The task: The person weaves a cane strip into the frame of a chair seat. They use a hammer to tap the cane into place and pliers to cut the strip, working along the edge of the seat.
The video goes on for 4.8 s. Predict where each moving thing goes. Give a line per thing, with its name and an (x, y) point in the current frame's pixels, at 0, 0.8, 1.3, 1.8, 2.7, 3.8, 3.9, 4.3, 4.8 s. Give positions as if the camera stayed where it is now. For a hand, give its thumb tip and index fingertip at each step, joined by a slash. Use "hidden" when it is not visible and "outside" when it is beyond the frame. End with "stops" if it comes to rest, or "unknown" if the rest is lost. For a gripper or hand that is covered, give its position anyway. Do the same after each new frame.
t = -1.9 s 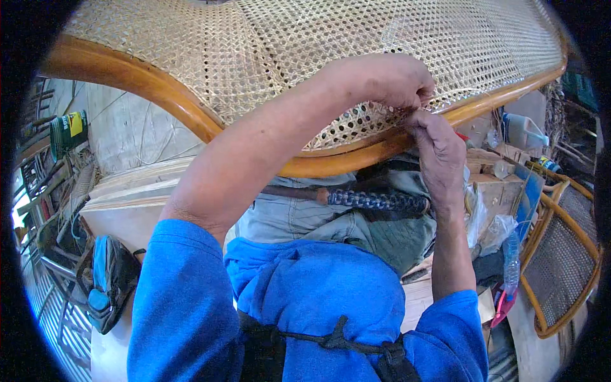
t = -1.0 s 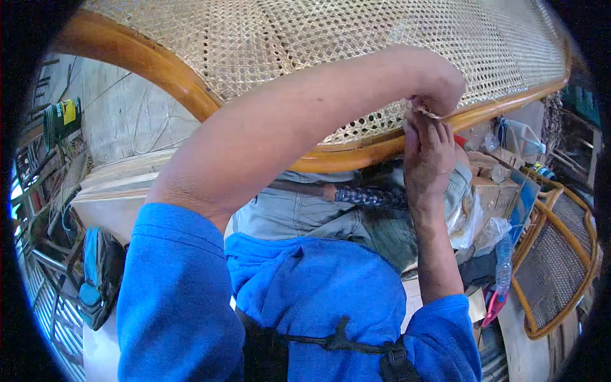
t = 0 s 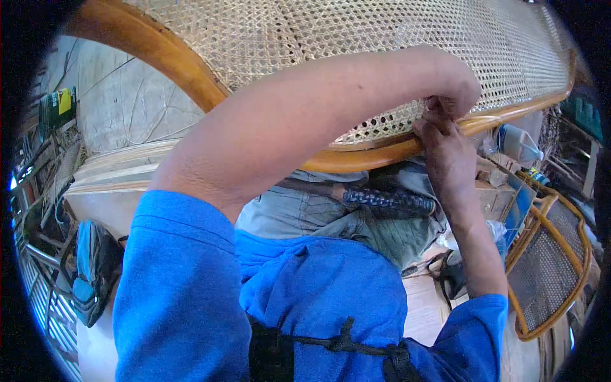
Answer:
hammer with black wrapped handle: (338, 192) (338, 192) (360, 215) (437, 246) (452, 215) (451, 224) (445, 230) (433, 218) (436, 214)
thin cane strip: (475, 117) (481, 109) (473, 129) (468, 130) (444, 124) (462, 133) (462, 133) (478, 135) (473, 126)
left hand: (440, 113)/(433, 108) (449, 112)/(441, 102) (402, 118)/(403, 110) (404, 124)/(401, 121) (401, 122)/(402, 109) (392, 110)/(384, 97) (430, 101)/(422, 83) (452, 132)/(441, 113) (450, 124)/(441, 106)
right hand: (424, 140)/(420, 127) (417, 133)/(416, 122) (383, 242)/(393, 228) (421, 262)/(424, 249) (436, 245)/(438, 226) (430, 243)/(434, 227) (423, 249)/(430, 234) (417, 238)/(425, 223) (420, 236)/(426, 222)

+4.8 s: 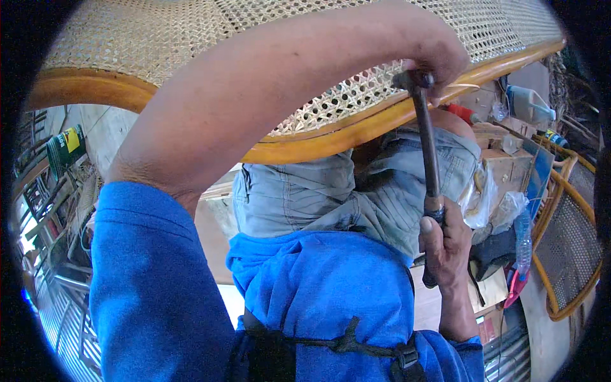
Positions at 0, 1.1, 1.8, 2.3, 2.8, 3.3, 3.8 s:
hammer with black wrapped handle: (433, 194) (412, 186) (356, 224) (363, 221) stops
thin cane strip: (458, 86) (456, 57) (452, 66) (452, 66) (452, 66) (427, 56) (444, 79)
left hand: (434, 89)/(420, 72) (428, 70)/(413, 60) (399, 85)/(395, 72) (395, 88)/(385, 82) (390, 84)/(383, 83) (368, 93)/(371, 88) (372, 98)/(378, 89)
right hand: (421, 221)/(429, 204) (406, 205)/(414, 198) (368, 243)/(380, 220) (450, 220)/(451, 215) (448, 144)/(438, 135) (397, 75)/(401, 89) (410, 86)/(413, 91)

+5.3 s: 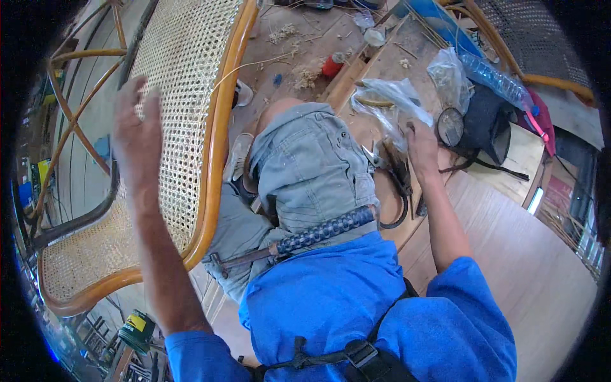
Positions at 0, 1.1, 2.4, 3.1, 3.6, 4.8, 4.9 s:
black loop-handled cutting pliers: (391, 181) (381, 169) (385, 186) (381, 184) (390, 183) (362, 241) (362, 241)
left hand: (152, 92)/(145, 80) (346, 150)/(348, 150) (352, 132)/(350, 133) (349, 131)/(346, 132) (351, 132)/(345, 132) (251, 168)/(245, 160) (208, 142)/(209, 138)
right hand: (409, 128)/(410, 124) (387, 181)/(390, 168) (371, 166)/(375, 172) (361, 164)/(370, 165) (374, 160)/(377, 165) (271, 149)/(268, 147) (252, 142)/(250, 140)

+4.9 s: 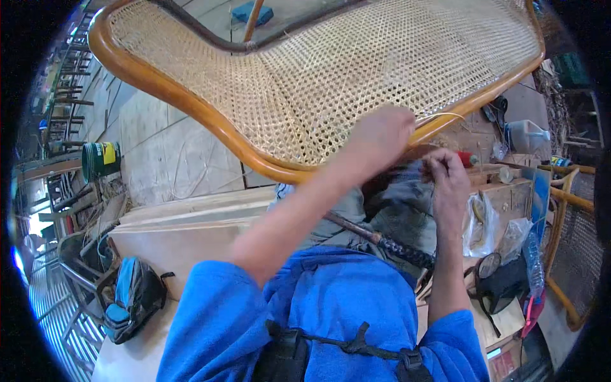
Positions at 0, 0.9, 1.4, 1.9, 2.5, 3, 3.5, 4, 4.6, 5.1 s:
thin cane strip: (437, 115) (441, 110) (442, 113) hidden hidden (456, 105) (448, 112) (443, 117) (426, 120) hidden
left hand: (413, 129)/(407, 124) (401, 126)/(407, 120) (408, 122)/(408, 120) (420, 129)/(421, 131) (424, 129)/(431, 129) (420, 131)/(421, 129) (421, 124)/(423, 121) (419, 126)/(419, 122) (391, 103)/(382, 98) (304, 139)/(303, 135)
right hand: (430, 162)/(429, 160) (402, 142)/(395, 133) (390, 143)/(391, 133) (394, 147)/(392, 136) (397, 148)/(391, 138) (399, 147)/(391, 138) (397, 145)/(394, 141) (397, 144)/(393, 139) (390, 211)/(390, 198) (397, 141)/(387, 128)

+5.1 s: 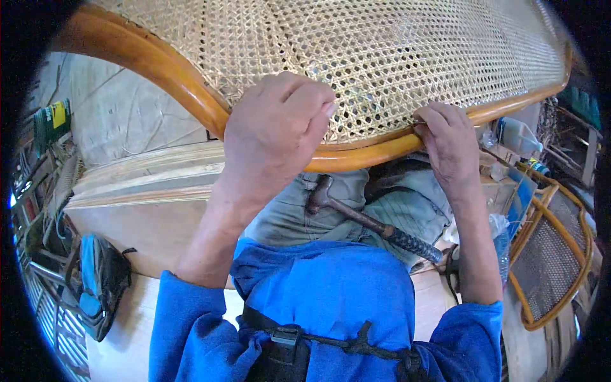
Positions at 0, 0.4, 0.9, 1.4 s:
left hand: (325, 107)/(326, 102) (334, 111)/(331, 105) (341, 114)/(335, 108) (343, 118)/(333, 113)
right hand: (428, 129)/(422, 110) (428, 134)/(421, 120) (427, 133)/(422, 121) (426, 135)/(424, 124)

